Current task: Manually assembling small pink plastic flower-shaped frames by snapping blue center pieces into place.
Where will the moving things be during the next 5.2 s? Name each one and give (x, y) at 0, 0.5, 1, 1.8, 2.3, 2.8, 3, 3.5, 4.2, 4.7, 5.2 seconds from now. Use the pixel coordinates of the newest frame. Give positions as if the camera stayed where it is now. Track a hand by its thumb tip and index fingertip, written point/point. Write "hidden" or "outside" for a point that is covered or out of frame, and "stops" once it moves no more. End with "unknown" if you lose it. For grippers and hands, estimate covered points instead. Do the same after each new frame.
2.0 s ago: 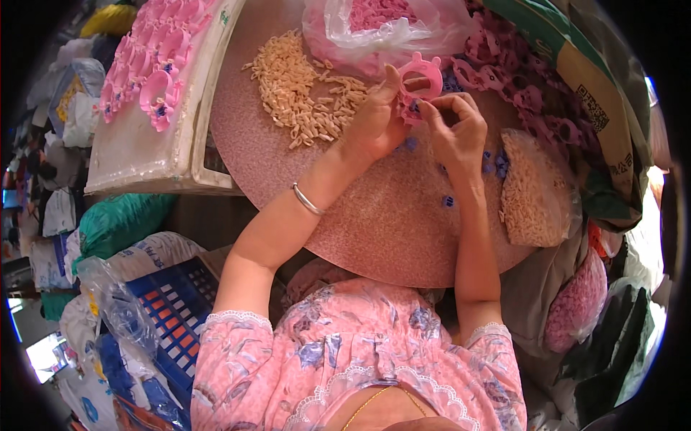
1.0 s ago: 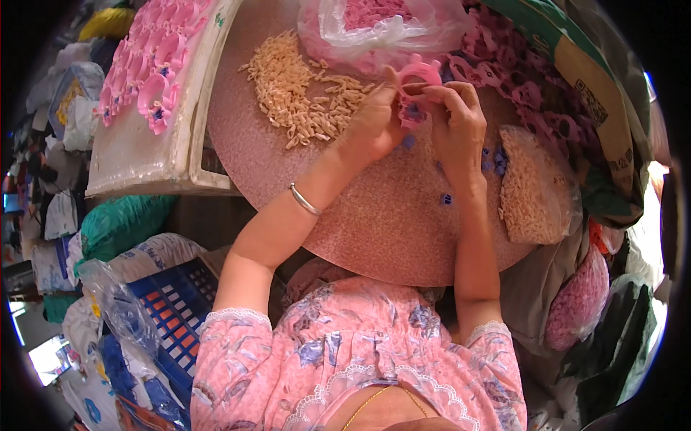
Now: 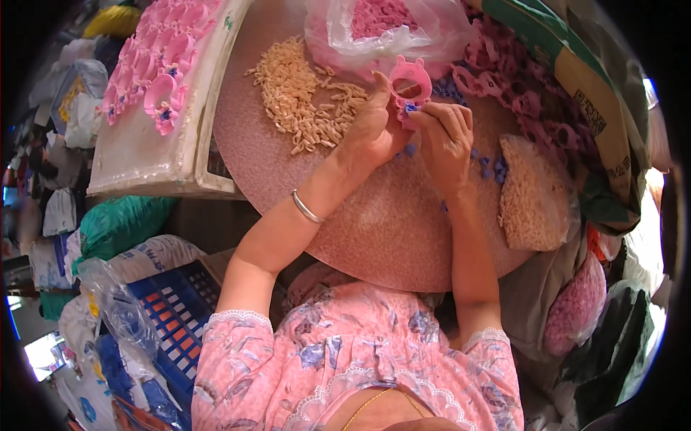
pink plastic ring-shaped toy frame: (409, 89) (397, 81) (421, 90) (356, 37) (378, 53) (432, 93) (437, 95) (435, 95) (437, 94) (433, 88) (438, 101)
small blue center piece: (410, 108) (396, 100) (411, 108) (354, 54) (373, 69) (421, 108) (421, 109) (423, 110) (425, 112) stops
left hand: (375, 72)/(410, 76) (362, 64)/(399, 63) (390, 72)/(421, 69) (339, 44)/(349, 32) (355, 51)/(369, 42) (413, 90)/(428, 75) (417, 94)/(433, 79) (414, 93)/(433, 78) (417, 94)/(430, 81) (413, 93)/(426, 79) (416, 99)/(430, 88)
right hand: (421, 122)/(415, 113) (423, 115)/(409, 103) (416, 106)/(437, 82) (409, 120)/(407, 111) (402, 120)/(399, 111) (434, 106)/(435, 96) (430, 108)/(431, 99) (434, 110)/(433, 102) (437, 108)/(434, 100) (431, 109)/(428, 99) (436, 111)/(432, 105)

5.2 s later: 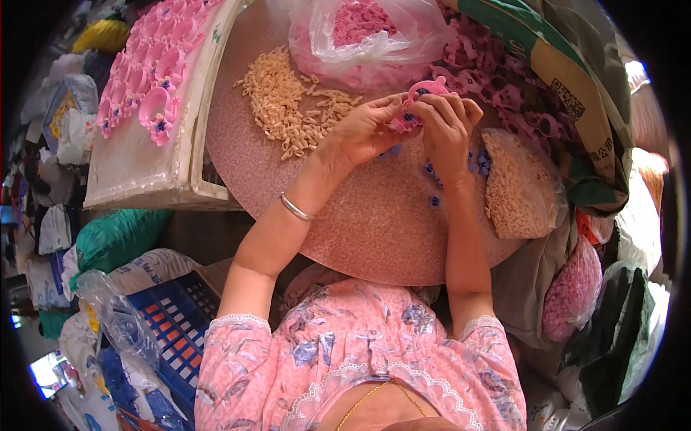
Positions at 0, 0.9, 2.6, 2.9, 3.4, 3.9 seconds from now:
pink plastic ring-shaped toy frame: (421, 101) (405, 92) (431, 95) (434, 95) (429, 91) (431, 89)
small blue center piece: (408, 117) (398, 106) (421, 115) (423, 114) (422, 109) hidden
left hand: (400, 101)/(413, 90) (387, 94)/(395, 86) (413, 106)/(421, 93) (410, 104)/(418, 87) (408, 95)/(424, 81) (408, 97)/(419, 80)
right hand: (420, 111)/(415, 105) (547, 168)/(548, 152) (437, 112)/(444, 102) (435, 110)/(442, 106) (442, 106)/(461, 102) (423, 105)/(429, 103)

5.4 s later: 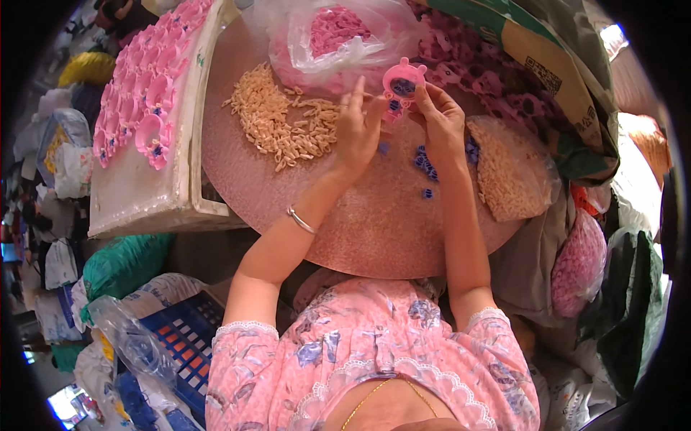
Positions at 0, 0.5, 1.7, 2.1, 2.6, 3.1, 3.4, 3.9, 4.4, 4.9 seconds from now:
pink plastic ring-shaped toy frame: (401, 91) (384, 96) (281, 53) (282, 54) (312, 63) (312, 67) (302, 63) (321, 65) (325, 65) (378, 90)
small blue center piece: (394, 106) hidden (284, 65) (288, 70) (316, 74) (317, 78) (307, 73) (327, 76) (329, 70) (371, 104)
handful of small pink plastic parts: hidden hidden hidden hidden hidden (342, 38) (367, 26) (383, 124) (391, 125) (391, 125)
small pink plastic part: hidden hidden hidden hidden hidden hidden hidden (369, 215) (369, 171) (406, 108)
left hand: (390, 101)/(372, 79) (386, 109)/(386, 95) (266, 62)/(276, 49) (267, 68)/(277, 53) (304, 67)/(310, 62) (309, 71)/(315, 67) (295, 70)/(301, 64) (317, 71)/(314, 66) (317, 66)/(326, 63) (359, 87)/(379, 91)
right hand: (418, 88)/(413, 84) (421, 96)/(423, 85) (377, 107)/(363, 90) (330, 31)/(330, 27) (340, 64)/(332, 38) (344, 51)/(348, 40) (352, 34)/(357, 22) (387, 123)/(382, 104) (378, 180)/(372, 172) (405, 115)/(396, 110)

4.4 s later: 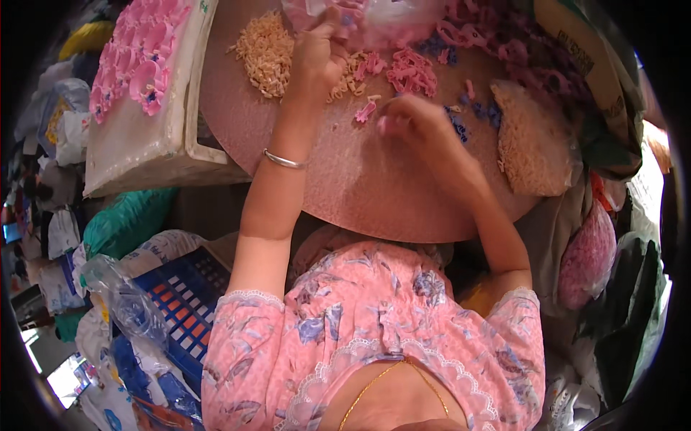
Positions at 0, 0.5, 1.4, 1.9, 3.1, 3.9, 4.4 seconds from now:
pink plastic ring-shaped toy frame: (343, 13) (399, 42) (412, 41) (416, 47) (417, 56) (391, 44) (419, 54)
small blue center piece: (347, 18) (391, 55) hidden hidden hidden (382, 55) (404, 66)
small pink plastic part: (383, 125) (428, 65) (415, 64) (416, 65) hidden hidden hidden
left hand: (334, 13)/(345, 11) (379, 36)/(400, 42) (397, 41)/(409, 42) (404, 54)/(409, 51) (411, 65)/(409, 59) (371, 41)/(384, 42) (403, 50)/(414, 53)
right hand: (393, 134)/(387, 125) (426, 71)/(417, 65) (425, 73)/(426, 62) (428, 73)/(426, 66) (426, 72)/(431, 62) (445, 65)/(444, 58) (427, 72)/(426, 63)

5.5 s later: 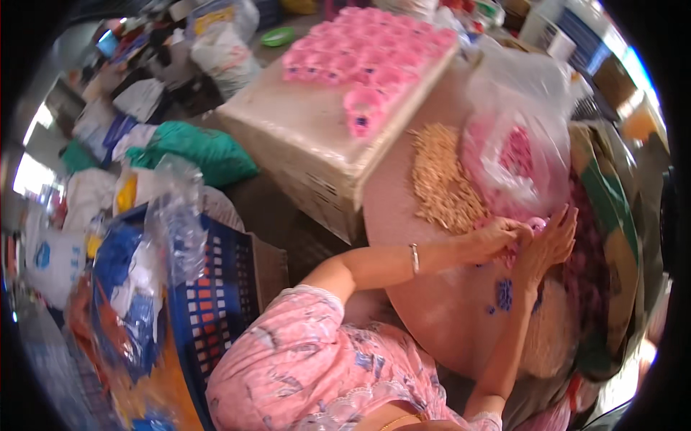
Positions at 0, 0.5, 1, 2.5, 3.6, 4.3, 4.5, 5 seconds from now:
pink plastic ring-shaped toy frame: (531, 228) (311, 59) (319, 75) (345, 91) stops
pink plastic ring-shaped toy frame: hidden hidden hidden (541, 223) (500, 215) (511, 230) (511, 231) (514, 237)
left hand: (523, 235)/(529, 240) (315, 73)/(317, 69) (314, 95)/(328, 78) (505, 220)/(513, 213) (496, 195)/(505, 207) (502, 212)/(513, 227) (504, 214)/(517, 227) (511, 216)/(525, 227)
right hand: (519, 220)/(562, 201) (548, 237)/(579, 218) (536, 266)/(546, 249) (548, 238)/(558, 219) (525, 251)/(528, 245) (508, 252)/(506, 235) (510, 249)/(519, 231) (515, 244)/(534, 233)

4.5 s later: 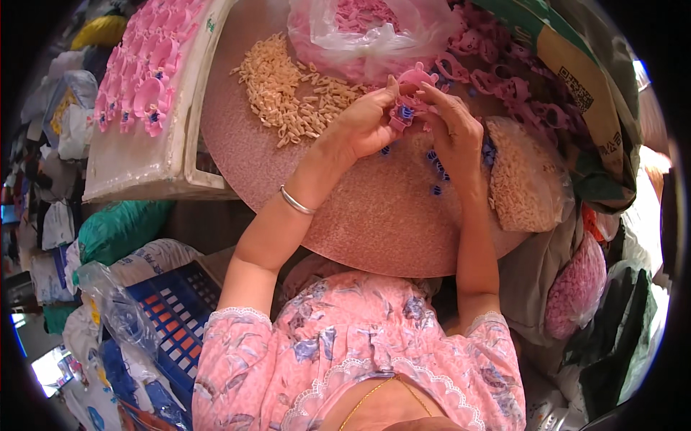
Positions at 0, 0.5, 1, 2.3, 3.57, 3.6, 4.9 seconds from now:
pink plastic ring-shaped toy frame: (412, 95) (421, 100) (381, 75) (419, 97) (431, 100) (433, 98) (411, 93)
small blue center piece: (405, 112) (410, 114) (377, 92) (406, 114) hidden hidden (402, 108)
left hand: (394, 80)/(421, 86) (401, 79)/(429, 81) (358, 64)/(377, 67) (395, 80)/(420, 82) (415, 93)/(434, 91) (417, 93)/(436, 91) (395, 80)/(409, 78)
right hand: (424, 116)/(421, 90) (427, 107)/(442, 82) (437, 117)/(435, 102) (423, 115)/(417, 110) (426, 118)/(422, 106) (427, 115)/(425, 105) (458, 142)/(450, 127)

